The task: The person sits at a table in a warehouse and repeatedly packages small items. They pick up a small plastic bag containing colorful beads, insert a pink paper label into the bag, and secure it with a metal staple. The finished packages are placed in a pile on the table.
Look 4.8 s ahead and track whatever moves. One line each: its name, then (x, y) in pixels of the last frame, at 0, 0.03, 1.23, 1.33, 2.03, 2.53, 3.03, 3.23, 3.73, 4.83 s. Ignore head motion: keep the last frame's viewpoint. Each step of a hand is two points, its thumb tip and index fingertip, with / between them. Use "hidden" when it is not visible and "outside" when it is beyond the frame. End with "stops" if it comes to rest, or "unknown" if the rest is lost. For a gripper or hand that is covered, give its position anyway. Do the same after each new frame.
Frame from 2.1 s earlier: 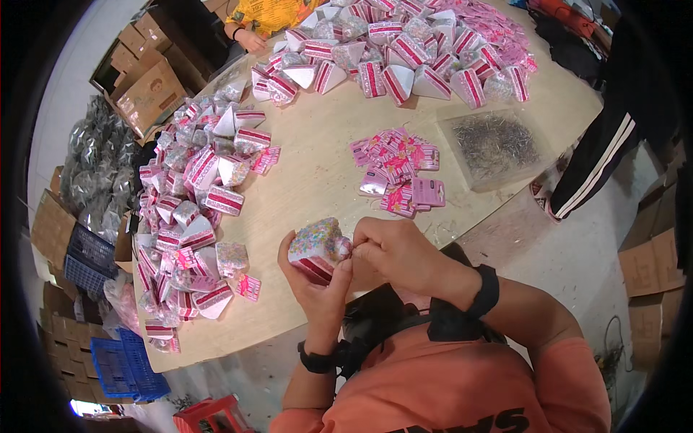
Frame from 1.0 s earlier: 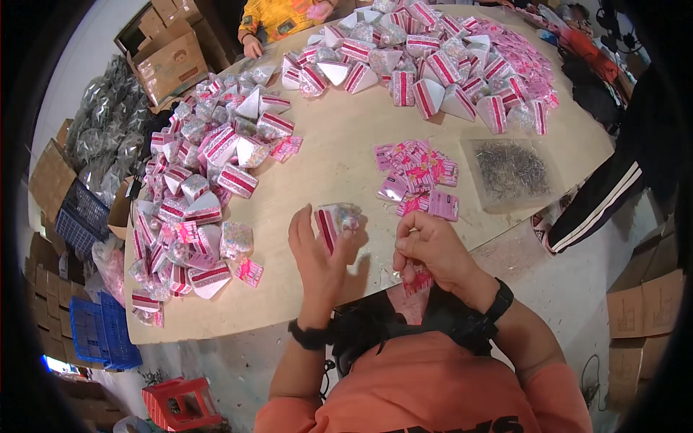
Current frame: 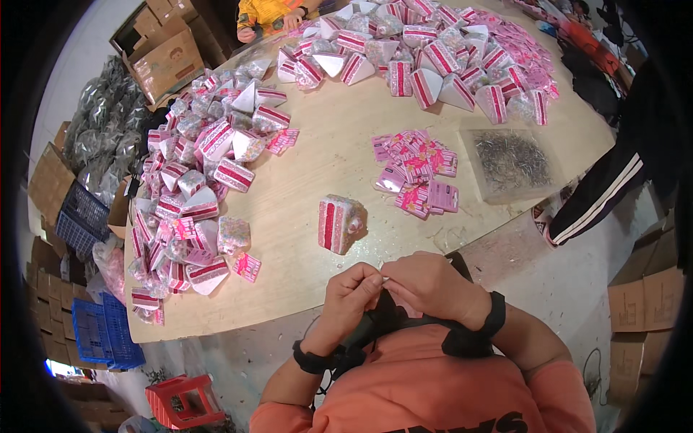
bagged cake-slice toy with colorful beads: (340, 223) (340, 223) (318, 235) (315, 234) (318, 234) (318, 234) (322, 233) (322, 233) (325, 232) (331, 230)
small metal pin: (384, 279) (384, 279) hidden hidden (336, 255) (339, 252) (342, 251) (342, 251) (344, 248) (345, 245)
left hand: (378, 276)/(381, 286) (377, 275)/(381, 286) (339, 259)/(312, 233) (333, 257)/(310, 235) (333, 256)/(316, 235) (339, 256)/(312, 233) (342, 256)/(316, 233) (342, 255)/(316, 232) (339, 254)/(321, 230) (345, 251)/(322, 225)
right hand: (389, 284)/(392, 278) (389, 284)/(393, 280) (368, 262)/(363, 259) (359, 260)/(356, 257) (350, 253)/(356, 253) (353, 251)/(357, 251) (357, 249)/(360, 249) (361, 250)/(358, 248) (358, 248)/(363, 250) (359, 244)/(362, 244)

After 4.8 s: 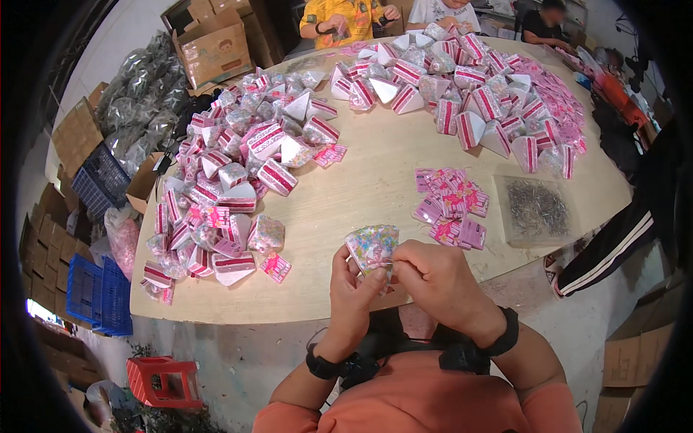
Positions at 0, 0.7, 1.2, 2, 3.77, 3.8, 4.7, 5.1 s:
bagged cake-slice toy with colorful beads: (372, 247) (367, 253) (375, 254) (369, 259) stops
left hand: (384, 268)/(361, 241) (383, 272)/(349, 239) (382, 272)/(366, 249) (378, 273)/(358, 248) (378, 273)/(365, 254) stops

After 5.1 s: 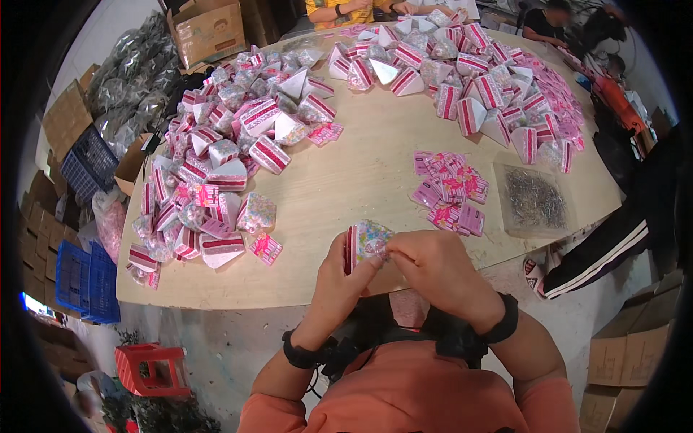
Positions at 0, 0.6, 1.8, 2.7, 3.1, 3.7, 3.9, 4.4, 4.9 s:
bagged cake-slice toy with colorful beads: (367, 242) (370, 232) (370, 228) (368, 234) (367, 232) (363, 227) (363, 232) (367, 234) (372, 229)
left hand: (379, 257)/(362, 238) (374, 245)/(354, 215) (371, 233)/(359, 209) (362, 226)/(355, 208) (379, 251)/(354, 205) (376, 246)/(338, 204) (381, 252)/(337, 208) (381, 256)/(335, 209) (389, 249)/(346, 208)
right hand: (396, 253)/(396, 253) (394, 228)/(389, 232) (388, 229)/(386, 234) (388, 229)/(384, 233) (388, 240)/(391, 233) (402, 246)/(401, 237) (398, 256)/(396, 245) (403, 262)/(398, 254) (403, 257)/(403, 254)

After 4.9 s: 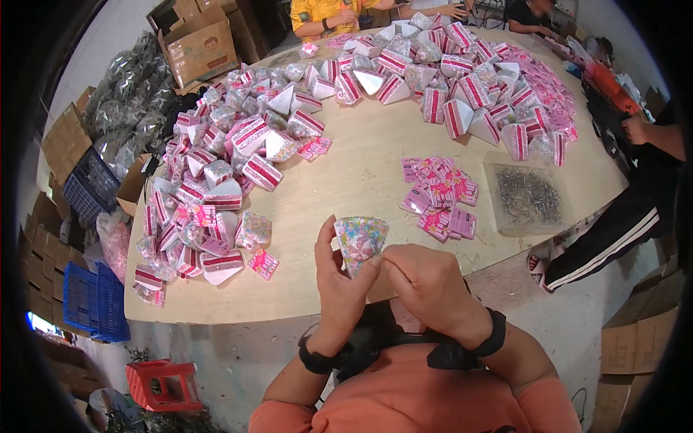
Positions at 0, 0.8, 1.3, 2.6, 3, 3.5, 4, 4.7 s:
bagged cake-slice toy with colorful beads: (361, 240) (364, 246) (359, 247) (364, 243) (364, 247) (364, 249) (364, 247) (367, 253)
left hand: (378, 259)/(335, 221) (378, 266)/(334, 222) (375, 265)/(334, 223) (373, 261)/(356, 224) (374, 263)/(355, 225) (377, 264)/(347, 228) (377, 264)/(346, 227) (378, 265)/(352, 230)
right hand: (390, 266)/(390, 263) (393, 266)/(392, 262) (393, 262)/(389, 259) (387, 265)/(395, 263) (388, 261)/(392, 262) (393, 254)/(394, 257) (394, 252)/(392, 253) (390, 265)/(394, 263)

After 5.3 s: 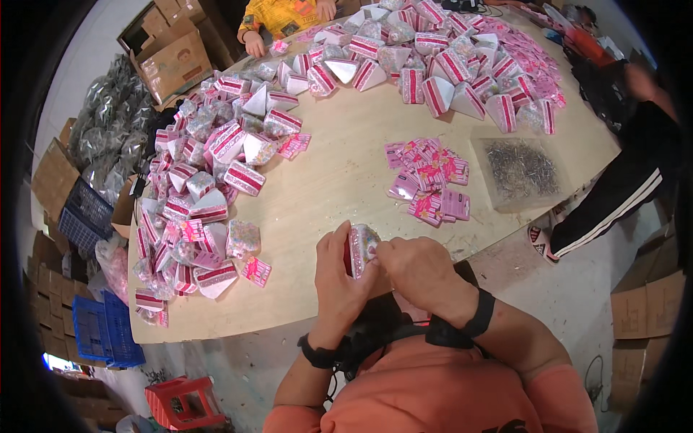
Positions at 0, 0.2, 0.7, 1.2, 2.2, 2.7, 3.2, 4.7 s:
bagged cake-slice toy with colorful beads: (362, 248) (366, 250) (362, 253) (366, 250) (372, 251) (182, 199) hidden hidden
pink paper label: hidden hidden hidden hidden (427, 276) (210, 177) hidden hidden
left hand: (376, 261)/(347, 224) (378, 266)/(352, 223) (375, 265)/(367, 235) (376, 264)/(370, 233) (375, 268)/(367, 233) (199, 198)/(179, 185) (424, 227)/(421, 194) (426, 218)/(420, 190)
right hand: (386, 259)/(393, 259) (390, 259)/(393, 256) (396, 263)/(395, 257) (392, 254)/(396, 250) (391, 254)/(394, 250) (485, 212)/(483, 214) (515, 184)/(513, 174) (517, 154)/(517, 159)

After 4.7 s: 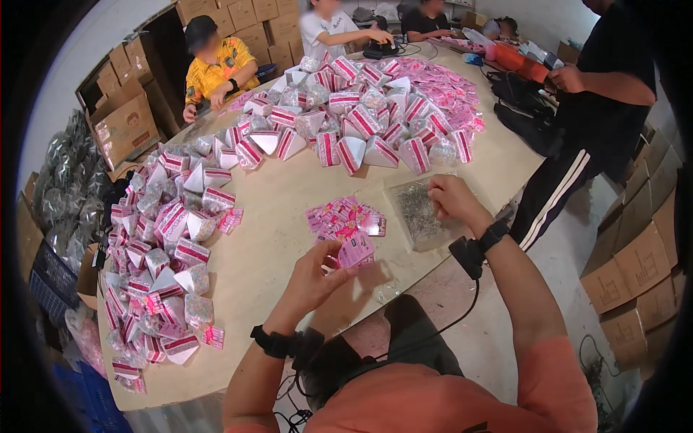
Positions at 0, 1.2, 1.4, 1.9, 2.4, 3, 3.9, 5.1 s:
pink paper label: (355, 251) (352, 258) (349, 264) (348, 266) (354, 264) (353, 259) (331, 262) (364, 307)
left hand: (348, 272)/(340, 248) (347, 280)/(339, 258) (347, 283)/(340, 261) (347, 284)/(339, 263) (351, 286)/(342, 262) (350, 279)/(338, 254) (336, 289)/(340, 259) (334, 281)/(328, 268)
right hand: (431, 192)/(433, 197) (434, 194)/(435, 196) (430, 200)/(429, 195) (426, 201)/(423, 196) (430, 195)/(431, 196) (421, 204)/(422, 203) (354, 246)/(352, 246) (343, 263)/(344, 264)

